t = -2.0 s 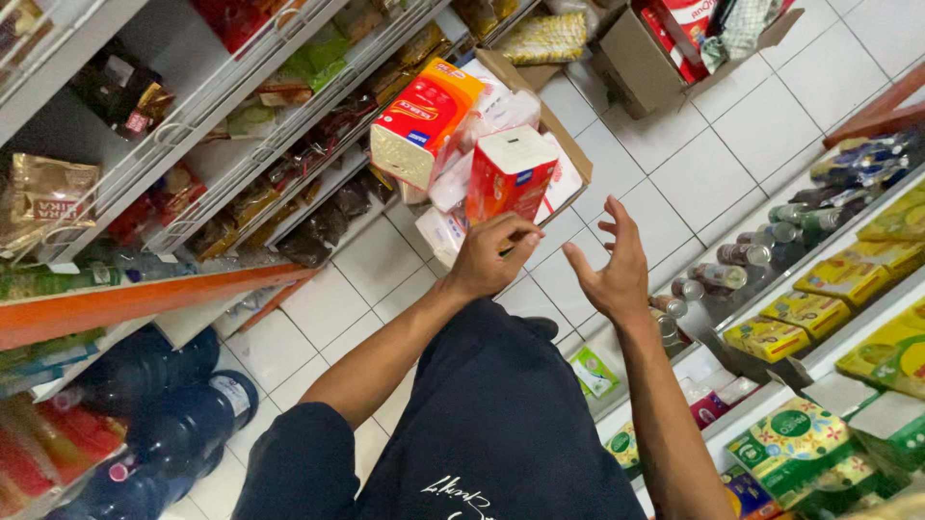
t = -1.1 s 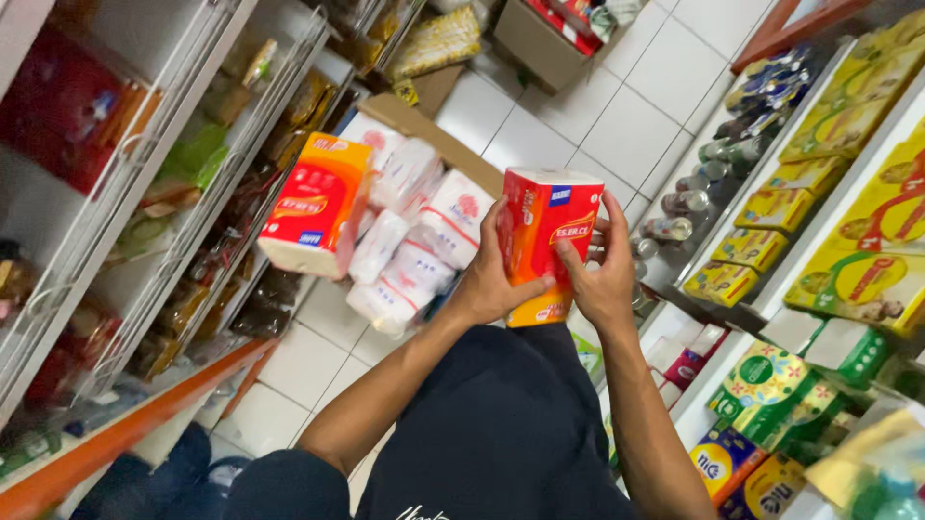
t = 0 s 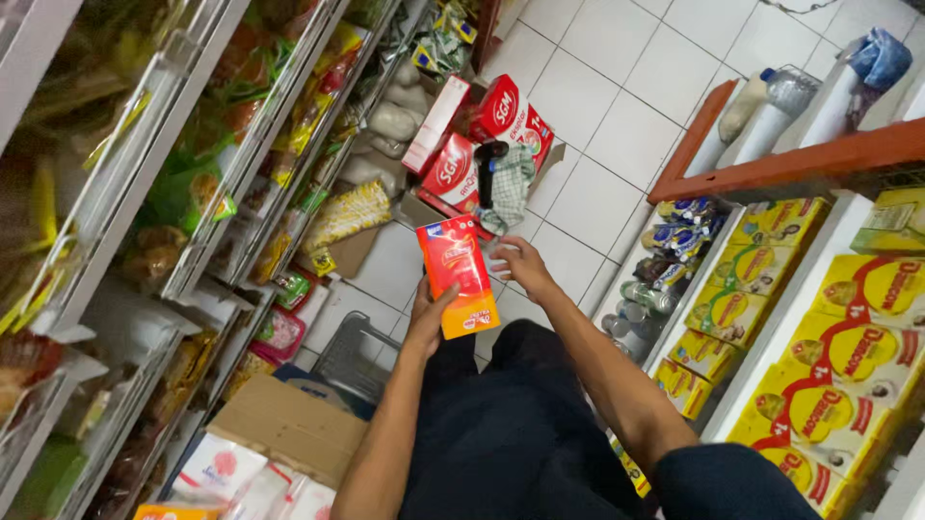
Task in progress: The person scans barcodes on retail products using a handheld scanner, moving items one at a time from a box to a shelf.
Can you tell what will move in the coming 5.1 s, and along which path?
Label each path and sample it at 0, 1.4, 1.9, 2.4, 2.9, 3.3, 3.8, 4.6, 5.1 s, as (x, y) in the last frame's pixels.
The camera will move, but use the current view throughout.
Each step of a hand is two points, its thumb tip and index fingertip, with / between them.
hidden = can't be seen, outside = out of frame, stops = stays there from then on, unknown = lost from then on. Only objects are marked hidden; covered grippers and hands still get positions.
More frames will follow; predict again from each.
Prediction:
red and orange tissue pack: (457, 276) (405, 314) (414, 424) (404, 434) (451, 472) outside outside outside outside
black handheld barcode scanner: (487, 165) (442, 179) (430, 297) (380, 385) (399, 434) (402, 393) (446, 452) outside outside
left hand: (458, 288)/(446, 272) (419, 322)/(387, 316) (425, 449)/(416, 413) (394, 480)/(390, 418) (479, 468)/(434, 446) (441, 516)/(426, 509) outside/(443, 513) outside outside
right hand: (501, 251)/(500, 242) (455, 157)/(427, 129) (411, 244)/(397, 305) (417, 406)/(375, 391) (454, 437)/(410, 434) (434, 408)/(431, 397) (488, 462)/(488, 445) outside outside

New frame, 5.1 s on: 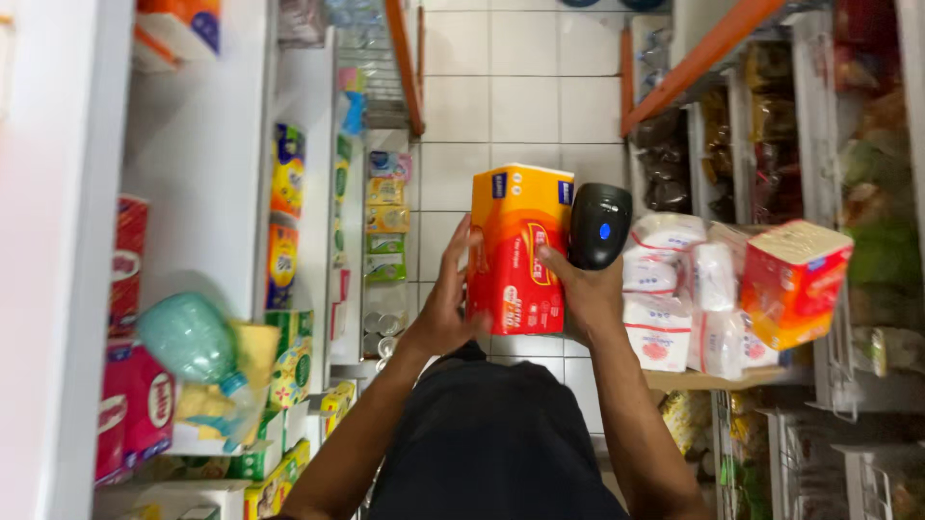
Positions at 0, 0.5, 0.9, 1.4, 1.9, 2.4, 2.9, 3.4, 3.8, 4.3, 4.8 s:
red and orange tissue pack: (520, 250) (399, 233) (327, 253) (5, 444) outside outside (138, 231) outside outside outside outside
black handheld barcode scanner: (598, 227) (547, 212) (472, 219) (206, 264) (2, 365) (157, 270) (335, 130) outside outside outside outside
left hand: (504, 317)/(471, 225) (403, 257)/(332, 212) (340, 295)/(216, 279) (76, 516)/outside outside outside (77, 294)/outside outside outside outside outside
right hand: (546, 255)/(567, 234) (515, 232)/(517, 217) (450, 248)/(448, 210) (178, 323)/(160, 277) outside (139, 312)/(125, 277) (326, 191)/(304, 136) outside outside outside outside

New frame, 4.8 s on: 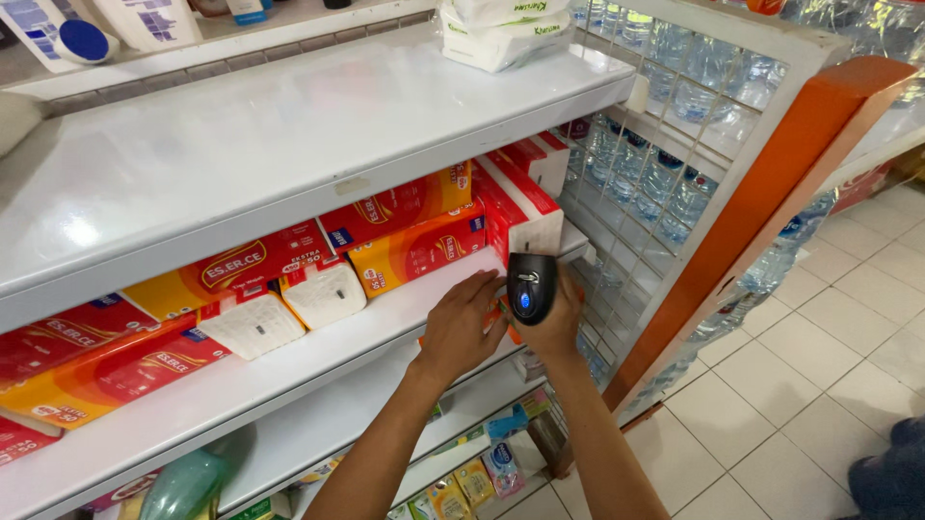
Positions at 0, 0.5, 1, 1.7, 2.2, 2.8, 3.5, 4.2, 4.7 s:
red and orange tissue pack: (517, 211) (572, 247) stops
black handheld barcode scanner: (530, 287) (522, 274) (662, 473) outside outside outside outside outside outside
left hand: (503, 318)/(502, 279) (504, 322)/(499, 284) (598, 466)/(613, 442) outside outside outside outside outside outside
right hand: (511, 297)/(531, 268) (507, 289)/(522, 265) (620, 451)/(629, 439) outside outside outside outside outside outside

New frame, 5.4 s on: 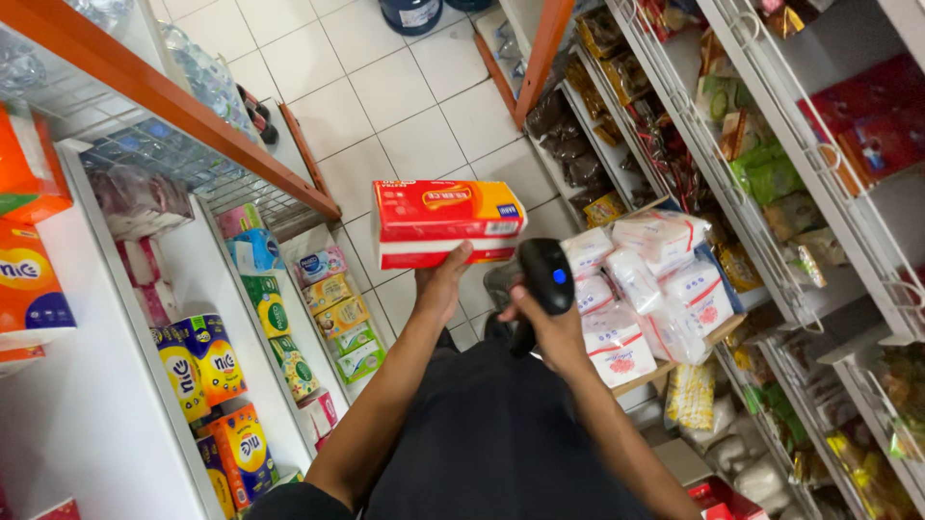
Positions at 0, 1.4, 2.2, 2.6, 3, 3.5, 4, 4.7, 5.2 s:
red and orange tissue pack: (448, 222) (17, 193) outside outside outside hidden hidden hidden hidden
black handheld barcode scanner: (545, 277) (189, 132) outside outside outside (181, 138) (465, 226) (714, 330) (724, 273)
white Selection cotton pack: (617, 351) (617, 351) (617, 351) (617, 351) (617, 351) (617, 351) (617, 351) (617, 351) (607, 298)
left hand: (465, 247)/(451, 226) (50, 237)/outside outside outside outside (102, 206)/(107, 190) (399, 251)/(405, 240) (615, 276)/(618, 242) (600, 287)/(593, 258)
right hand: (517, 289)/(516, 282) (208, 189)/(161, 142) outside outside outside (155, 176)/(143, 158) (435, 243)/(437, 234) (673, 335)/(688, 330) (687, 288)/(715, 275)

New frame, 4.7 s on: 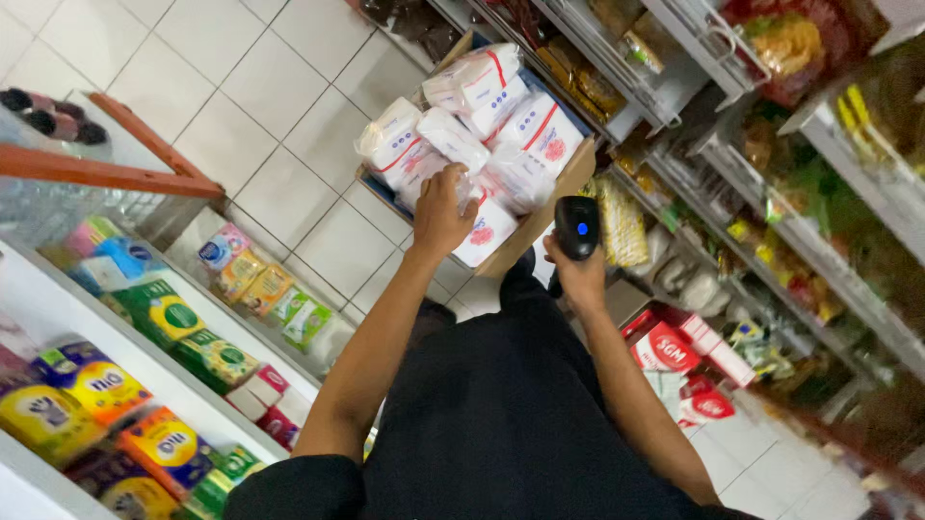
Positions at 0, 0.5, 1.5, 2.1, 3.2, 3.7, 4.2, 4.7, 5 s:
black handheld barcode scanner: (577, 227) (572, 168) (525, 184) (533, 191) (462, 275) (581, 229) (647, 313) (619, 319) (613, 329)
white Selection cotton pack: (481, 231) (473, 228) (503, 252) (489, 249) (415, 227) (492, 241) (547, 289) (540, 311) (519, 332)
green and white checkered cloth: (666, 393) (666, 393) (666, 393) (666, 393) (666, 393) (666, 393) (666, 393) (666, 393) (689, 314)
left hand: (473, 204)/(463, 169) (463, 219)/(445, 193) (473, 267)/(443, 220) (457, 267)/(435, 236) (371, 247)/(378, 236) (482, 231)/(481, 221) (590, 275)/(579, 262) (589, 303)/(578, 295) (569, 325)/(557, 320)
right hand: (543, 244)/(556, 234) (544, 194)/(565, 173) (522, 235)/(505, 198) (498, 224)/(504, 199) (449, 313)/(465, 301) (551, 252)/(570, 233) (626, 308)/(623, 310) (610, 308)/(616, 318) (607, 319)/(598, 323)

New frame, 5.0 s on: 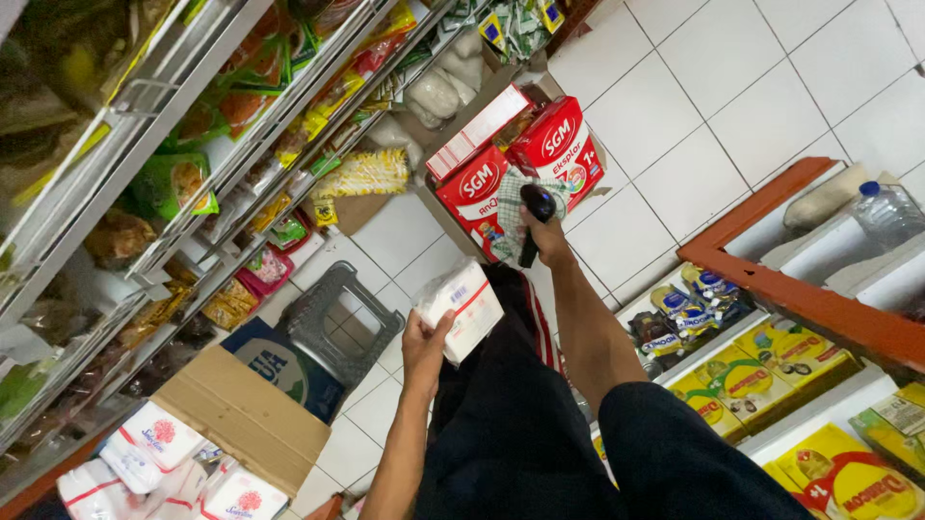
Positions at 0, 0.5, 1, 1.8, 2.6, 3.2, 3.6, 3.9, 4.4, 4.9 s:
black handheld barcode scanner: (536, 207) (509, 248) (339, 365) (249, 367) (178, 518) outside outside outside outside outside
white Selection cotton pack: (458, 309) (369, 276) (291, 366) (231, 461) outside outside outside outside outside outside
green and white checkered cloth: (520, 211) (396, 380) outside outside (150, 498) (150, 498) hidden hidden hidden hidden
left hand: (450, 314)/(444, 312) (368, 284)/(357, 275) (317, 378)/(297, 358) (201, 504)/(212, 450) outside outside outside outside outside outside
right hand: (519, 208)/(521, 214) (493, 290)/(489, 257) (356, 394)/(334, 363) (277, 404)/(255, 378) outside/(203, 514) outside outside outside outside outside

